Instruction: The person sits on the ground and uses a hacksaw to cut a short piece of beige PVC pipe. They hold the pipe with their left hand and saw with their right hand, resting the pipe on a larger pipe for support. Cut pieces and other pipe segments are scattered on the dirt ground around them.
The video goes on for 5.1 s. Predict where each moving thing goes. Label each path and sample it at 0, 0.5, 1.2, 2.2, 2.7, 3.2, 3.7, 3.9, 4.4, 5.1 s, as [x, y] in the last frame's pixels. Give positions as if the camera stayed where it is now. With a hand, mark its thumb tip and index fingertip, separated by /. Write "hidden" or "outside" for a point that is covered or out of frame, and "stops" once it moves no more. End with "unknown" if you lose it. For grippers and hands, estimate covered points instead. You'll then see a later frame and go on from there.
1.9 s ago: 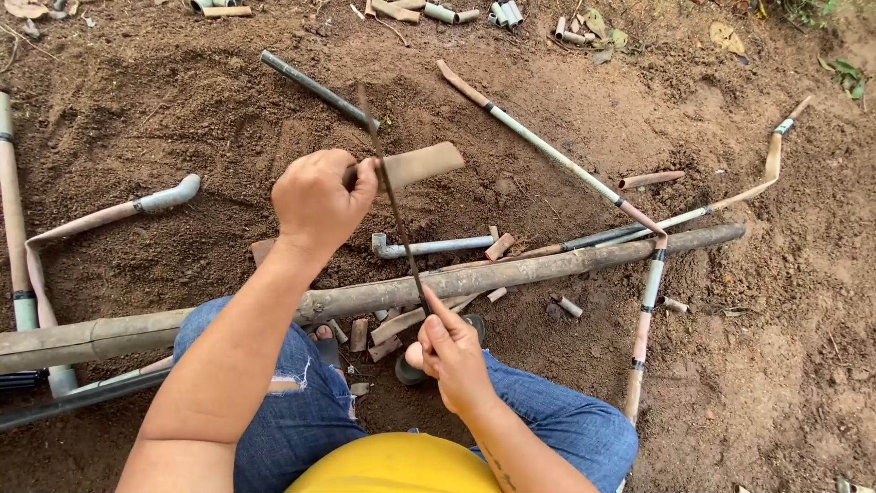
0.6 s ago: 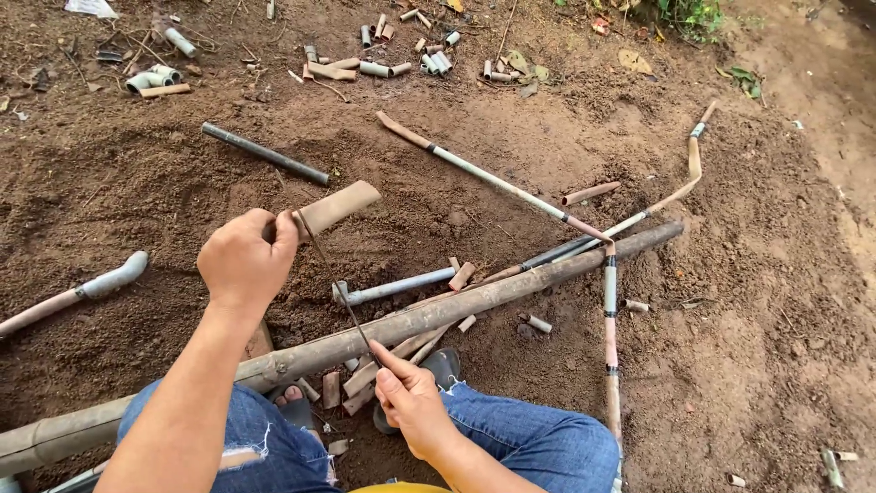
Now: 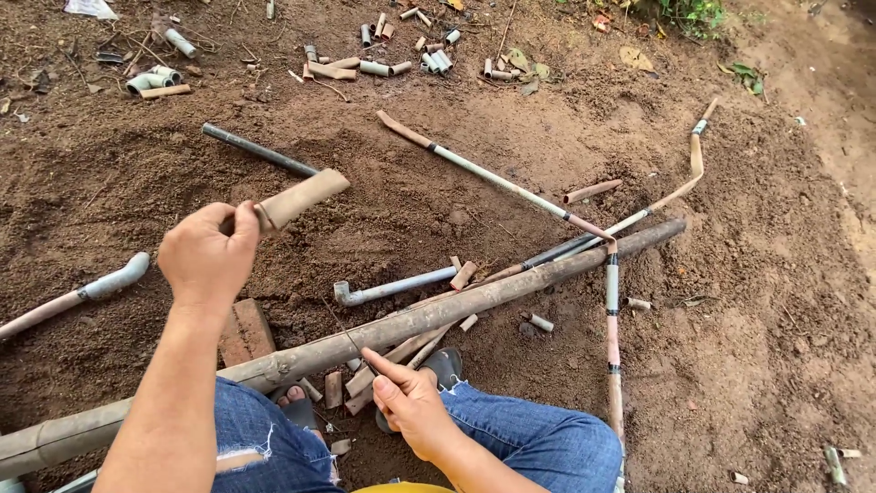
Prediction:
short flattened beige PVC pipe: [293, 203] [311, 202] [313, 204] [359, 237] [381, 245] [371, 258] [379, 253] [378, 251] [379, 254] [390, 254]
hacksaw blade with black grip: [315, 288] [319, 278] [330, 278] [356, 282] [367, 278] [350, 272] [354, 264] [343, 249] [350, 256] [365, 264]
left hand: [245, 202]/[250, 232] [263, 208]/[260, 242] [270, 211]/[262, 244] [321, 232]/[319, 265] [342, 240]/[345, 258] [337, 275]/[329, 273] [361, 285]/[347, 281] [363, 279]/[351, 278] [354, 263]/[336, 276] [363, 272]/[348, 279]
right hand: [377, 380]/[366, 349] [377, 375]/[370, 342] [385, 373]/[378, 343] [390, 362]/[387, 332] [397, 355]/[395, 325] [384, 362]/[381, 324] [390, 356]/[385, 318] [392, 357]/[385, 322] [395, 354]/[387, 317] [399, 348]/[394, 315]

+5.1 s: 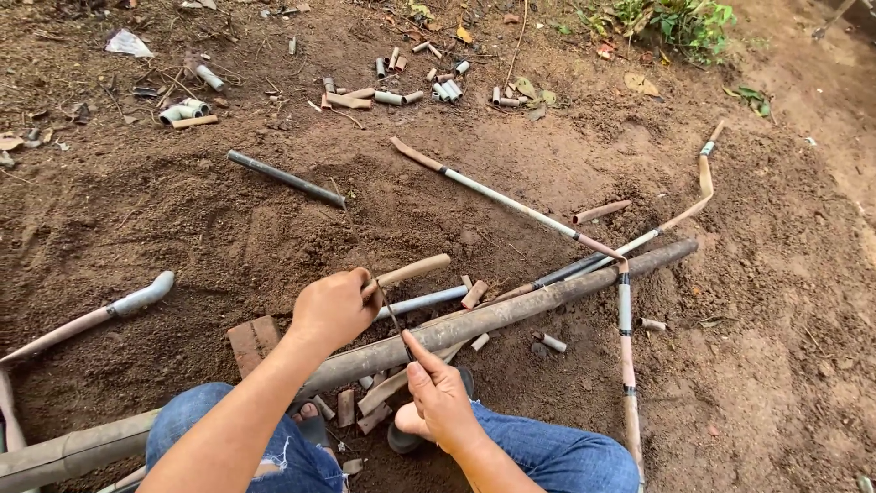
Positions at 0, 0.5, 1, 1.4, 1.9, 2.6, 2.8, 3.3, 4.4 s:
short flattened beige PVC pipe: [402, 274] [396, 270] [431, 301] [406, 270] [369, 240] [388, 258] [375, 249] [361, 252] [390, 261]
hacksaw blade with black grip: [379, 283] [376, 285] [387, 274] [381, 271] [364, 287] [367, 280] [362, 283] [354, 299] [374, 291]
left hand: [377, 291]/[363, 298] [355, 293]/[356, 286] [381, 318]/[390, 314] [372, 294]/[371, 290] [335, 271]/[338, 268] [345, 290]/[352, 284] [341, 272]/[338, 270] [327, 279]/[323, 281] [345, 286]/[348, 288]
right hand: [411, 366]/[406, 333] [406, 363]/[402, 329] [414, 349]/[413, 317] [411, 360]/[408, 328] [403, 366]/[397, 336] [405, 371]/[399, 338] [404, 374]/[397, 341] [397, 383]/[389, 354] [407, 366]/[402, 330]

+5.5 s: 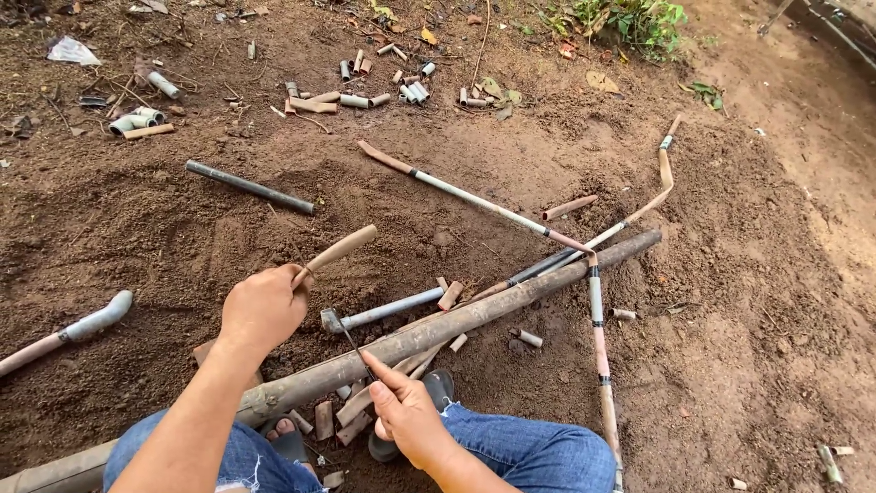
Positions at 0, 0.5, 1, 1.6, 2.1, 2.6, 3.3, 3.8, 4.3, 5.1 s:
short flattened beige PVC pipe: [331, 253] [335, 253] [333, 253] [312, 235] [316, 236] [310, 235] [317, 237] [346, 261] [296, 233] [312, 246]
hacksaw blade with black grip: [324, 294] [326, 296] [324, 297] [317, 291] [322, 294] [319, 297] [321, 295] [330, 280] [315, 310] [318, 313]
left hand: [308, 278]/[301, 288] [304, 280]/[301, 298] [291, 261]/[307, 289] [267, 245]/[261, 265] [272, 245]/[264, 265] [267, 243]/[260, 268] [271, 243]/[268, 263] [304, 261]/[298, 279] [245, 241]/[241, 269] [264, 243]/[260, 280]

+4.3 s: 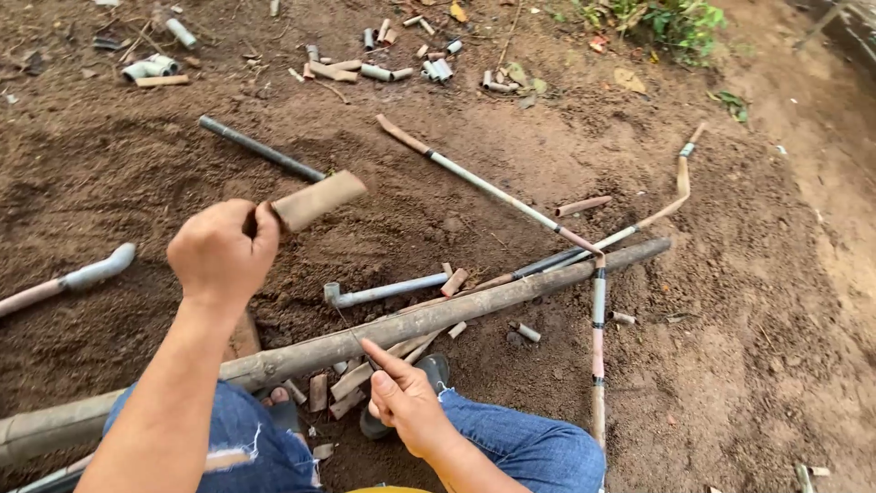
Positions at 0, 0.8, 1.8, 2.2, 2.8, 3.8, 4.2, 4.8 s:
short flattened beige PVC pipe: [311, 204] [326, 218] [361, 243] [339, 219] [359, 241] [369, 250] [366, 239] [353, 228]
hacksaw blade with black grip: [323, 285] [326, 288] [347, 277] [333, 268] [341, 257] [352, 248] [348, 254] [375, 231]
left hand: [259, 207]/[252, 235] [277, 210]/[270, 248] [320, 235]/[311, 253] [290, 216]/[288, 244] [316, 234]/[308, 253] [325, 236]/[314, 259] [320, 227]/[316, 250] [309, 218]/[292, 252]
right hand: [374, 375]/[364, 340] [370, 370]/[362, 335] [379, 360]/[374, 323] [380, 367]/[374, 331] [381, 361]/[378, 326] [389, 358]/[387, 323] [385, 359]/[383, 322] [402, 367]/[382, 344]

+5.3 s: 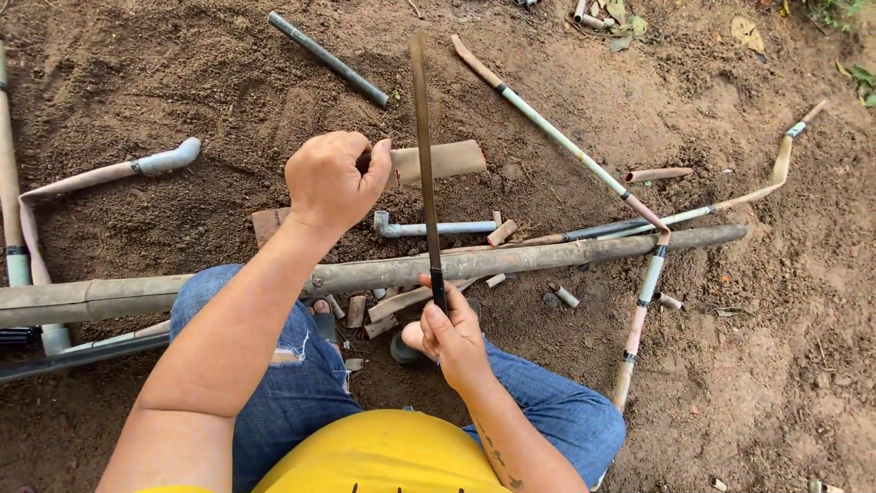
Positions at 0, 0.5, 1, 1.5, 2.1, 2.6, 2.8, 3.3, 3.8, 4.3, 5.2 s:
short flattened beige PVC pipe: [434, 162] [430, 156] [429, 153] [416, 143] [403, 132] [406, 136] [398, 131] [391, 119] [384, 108] [380, 113] [383, 121]
hacksaw blade with black grip: [427, 175] [406, 178] [404, 182] [393, 186] [385, 187] [392, 184] [382, 189] [383, 191] [379, 195] stops
left hand: [387, 148]/[366, 170] [386, 146]/[369, 163] [386, 147]/[368, 163] [375, 136]/[354, 163] [352, 123]/[338, 153] [361, 130]/[344, 159] [347, 121]/[339, 156] [339, 113]/[335, 141] [329, 104]/[322, 140] [326, 105]/[320, 141] [329, 109]/[321, 150]

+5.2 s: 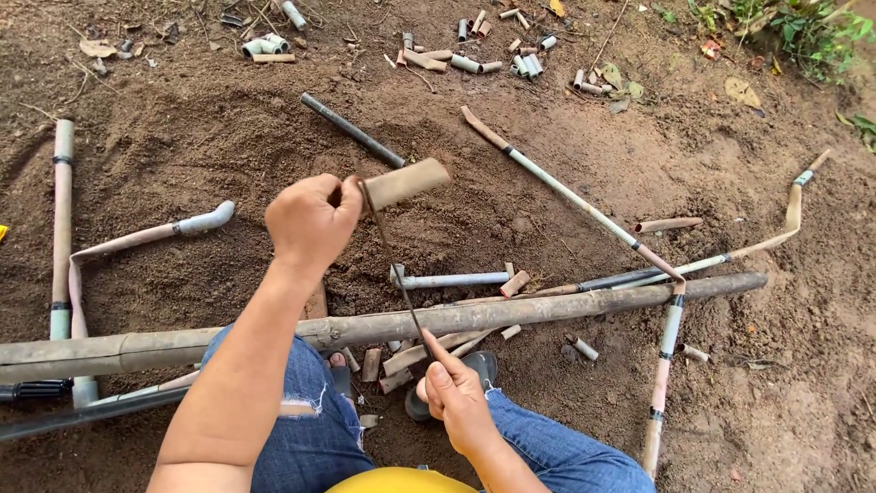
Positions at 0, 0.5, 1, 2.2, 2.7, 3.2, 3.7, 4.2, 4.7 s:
short flattened beige PVC pipe: [397, 186] [443, 232] [445, 240] [451, 260] [458, 258] [461, 258] [431, 206] [369, 153] [367, 164]
hacksaw blade with black grip: [390, 256] [418, 242] [418, 240] [427, 266] [432, 248] [421, 239] [423, 245] stops
left hand: [350, 178]/[341, 213] [402, 217]/[383, 241] [405, 214]/[386, 244] [406, 267]/[413, 258] [424, 261]/[416, 257] [430, 273]/[435, 275] [401, 249]/[422, 232] [380, 196]/[378, 205] [362, 192]/[373, 190]
right hand: [432, 365]/[426, 330] [444, 351]/[441, 319] [441, 347]/[438, 314] [443, 341]/[440, 310] [445, 343]/[446, 308] [444, 348]/[452, 308] [443, 349]/[452, 310] [442, 362]/[444, 326] [443, 363]/[444, 325]

